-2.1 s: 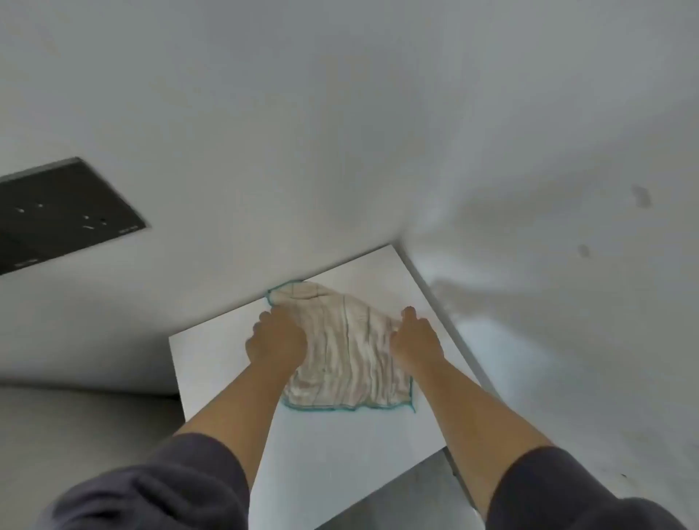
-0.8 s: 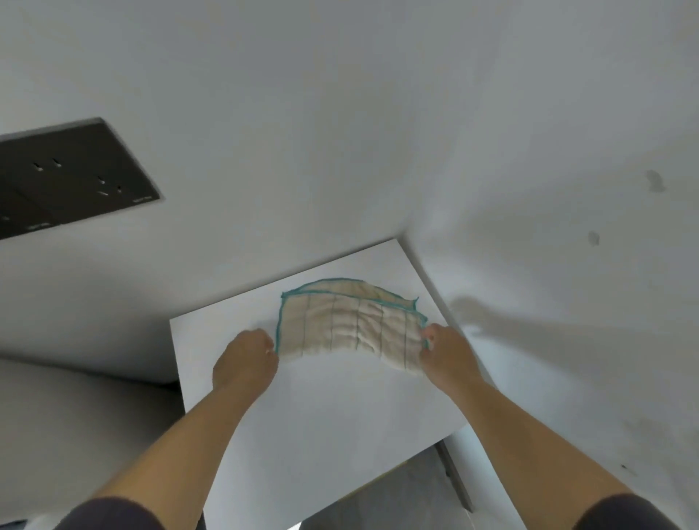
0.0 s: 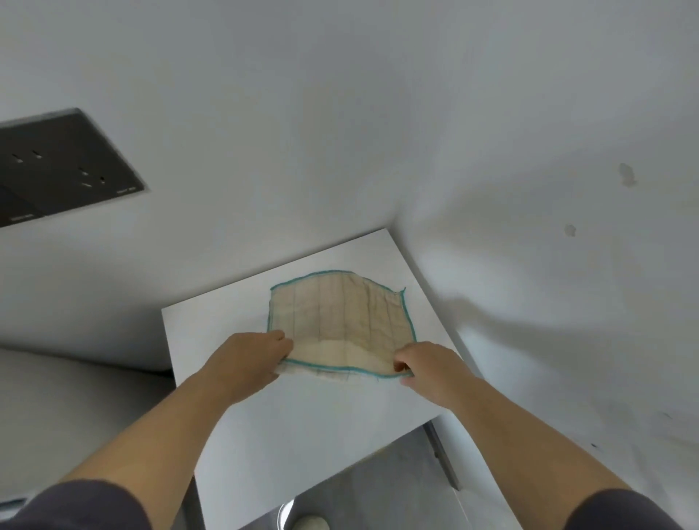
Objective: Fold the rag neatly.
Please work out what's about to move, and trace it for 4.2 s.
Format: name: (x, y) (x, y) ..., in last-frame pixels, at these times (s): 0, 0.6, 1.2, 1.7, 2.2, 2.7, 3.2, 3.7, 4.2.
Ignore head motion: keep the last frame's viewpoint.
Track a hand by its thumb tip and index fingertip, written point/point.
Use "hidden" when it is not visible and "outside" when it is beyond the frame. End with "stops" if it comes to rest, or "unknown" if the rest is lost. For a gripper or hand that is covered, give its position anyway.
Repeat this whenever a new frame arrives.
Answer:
beige rag with teal trim: (341, 325) (348, 365) (340, 356) (348, 315) (356, 323) (342, 311) (352, 314) (362, 312) (371, 315)
left hand: (279, 366)/(279, 359) (280, 359)/(268, 362) (279, 331)/(274, 333) (264, 334)/(255, 324) (270, 313)/(270, 315) (292, 303)/(288, 296) (332, 279)/(327, 264) (334, 277)/(338, 273) (343, 289)/(353, 276)
right hand: (405, 370)/(404, 373) (424, 363)/(422, 367) (398, 326)/(393, 322) (430, 305)/(429, 304) (445, 300)/(445, 302) (432, 326)/(421, 304) (362, 276)/(347, 266) (401, 275)/(378, 268) (399, 278)/(390, 274)

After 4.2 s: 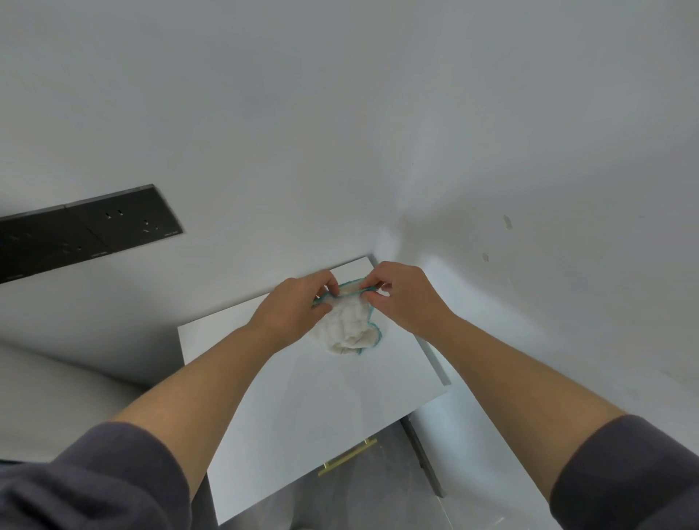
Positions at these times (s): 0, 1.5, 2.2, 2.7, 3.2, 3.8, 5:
beige rag with teal trim: (348, 321) (343, 392) (341, 381) (374, 334) hidden hidden hidden
left hand: (328, 303)/(335, 293) (306, 395)/(311, 400) (319, 354)/(307, 357) (351, 314)/(345, 311) unknown
right hand: (368, 294)/(362, 291) (380, 397)/(377, 397) (366, 353)/(369, 353) (413, 323)/(408, 323) unknown

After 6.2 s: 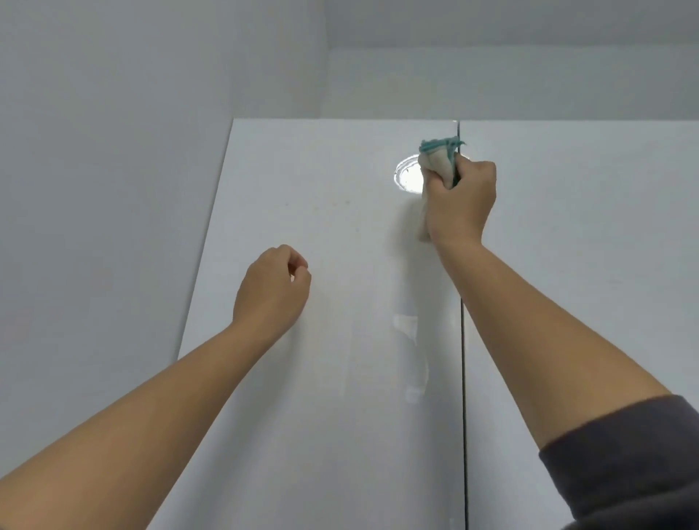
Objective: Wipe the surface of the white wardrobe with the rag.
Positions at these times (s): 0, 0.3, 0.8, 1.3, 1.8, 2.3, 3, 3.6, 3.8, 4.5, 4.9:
beige rag with teal trim: (437, 169) (448, 134) (432, 125) (346, 117) (237, 128) (247, 155) (380, 140) (419, 149) (368, 148) (238, 147) (236, 156)
left hand: (296, 264)/(305, 266) (286, 236)/(292, 238) (205, 202)/(203, 196) (208, 206)/(215, 164) (210, 203)/(207, 157) (205, 200)/(204, 154) (206, 201)/(204, 156) (203, 199)/(211, 158) (200, 197)/(207, 154) (200, 186)/(196, 139) (199, 186)/(196, 141)
right hand: (434, 170)/(436, 181) (458, 130)/(464, 127) (447, 136)/(449, 132) (360, 126)/(361, 117) (258, 129)/(253, 119) (267, 155)/(260, 146) (398, 158)/(397, 136) (428, 172)/(437, 163) (385, 175)/(388, 155) (260, 152)/(256, 145) (257, 165)/(245, 159)

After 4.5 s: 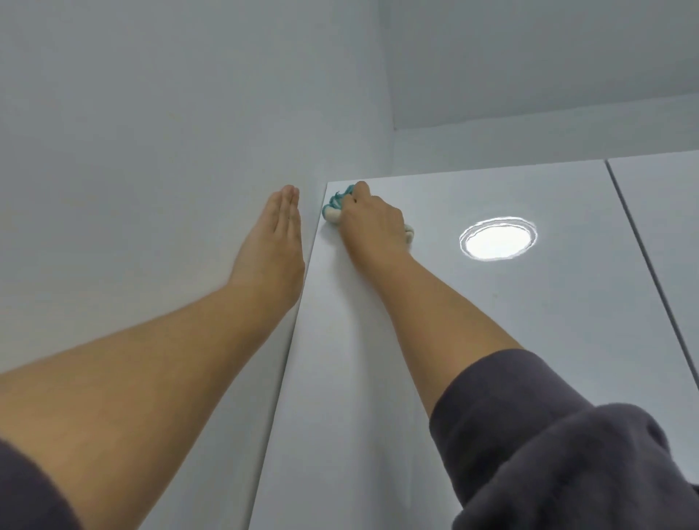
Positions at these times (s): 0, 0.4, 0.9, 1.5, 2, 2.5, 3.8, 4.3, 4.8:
beige rag with teal trim: (336, 209) (334, 218) (329, 261) (412, 255) (542, 253) (584, 258) (318, 273) (328, 323) (477, 321)
left hand: (300, 250)/(300, 198) (299, 250)/(300, 200) (297, 259)/(303, 208) (290, 299)/(303, 247) (290, 312)/(304, 261) (285, 310)/(303, 259) (286, 293)/(294, 235) (284, 291)/(295, 236) (284, 308)/(295, 252)
right hand: (361, 211)/(355, 206) (356, 227)/(342, 221) (352, 266)/(328, 261) (446, 260)/(411, 238) (588, 272)/(551, 237) (609, 281)/(593, 247) (343, 298)/(337, 288) (354, 334)/(336, 323) (515, 335)/(483, 316)

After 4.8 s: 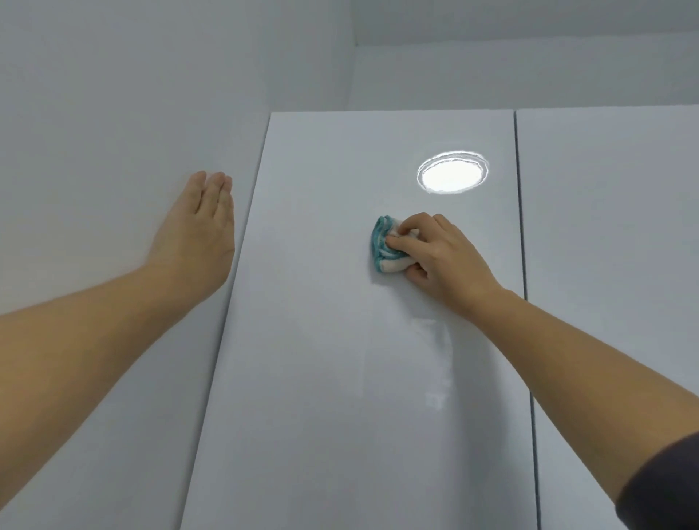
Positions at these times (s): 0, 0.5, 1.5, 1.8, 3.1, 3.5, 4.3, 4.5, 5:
beige rag with teal trim: (389, 247) (490, 249) (279, 244) (244, 260) (466, 331) (319, 322) (219, 348) (211, 424) (297, 287)
left hand: (227, 234)/(235, 185) (221, 274)/(235, 224) (221, 269)/(228, 218) (220, 270)/(229, 216) (208, 320)/(221, 267) (204, 321)/(219, 269) (205, 321)/(217, 264) (203, 318)/(215, 266) (202, 334)/(220, 282)
right hand: (415, 257)/(394, 243) (503, 273)/(509, 253) (310, 283)/(299, 259) (274, 285)/(264, 270) (474, 354)/(478, 336) (339, 349)/(333, 329) (252, 361)/(240, 352) (250, 428)/(234, 424) (323, 302)/(311, 286)

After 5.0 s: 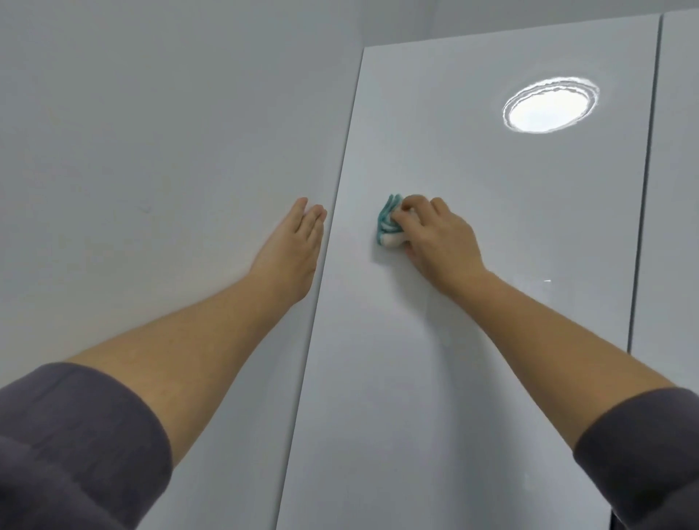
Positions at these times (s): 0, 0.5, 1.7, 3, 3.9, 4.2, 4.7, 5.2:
beige rag with teal trim: (391, 224) (374, 358) (517, 266) (487, 408) (419, 318) (388, 397) (362, 361) (337, 357)
left hand: (315, 260)/(327, 217) (322, 271)/(336, 229) (396, 269)/(392, 219) (391, 267)/(389, 221) (381, 258)/(390, 222) (376, 266)/(385, 220) (373, 260)/(380, 213) (339, 238)/(378, 213)
right hand: (414, 238)/(405, 223) (406, 352)/(391, 358) (536, 272)/(525, 257) (508, 397)/(496, 404) (441, 320)/(427, 310) (405, 382)/(395, 384) (382, 350)/(368, 350) (354, 346)/(346, 352)

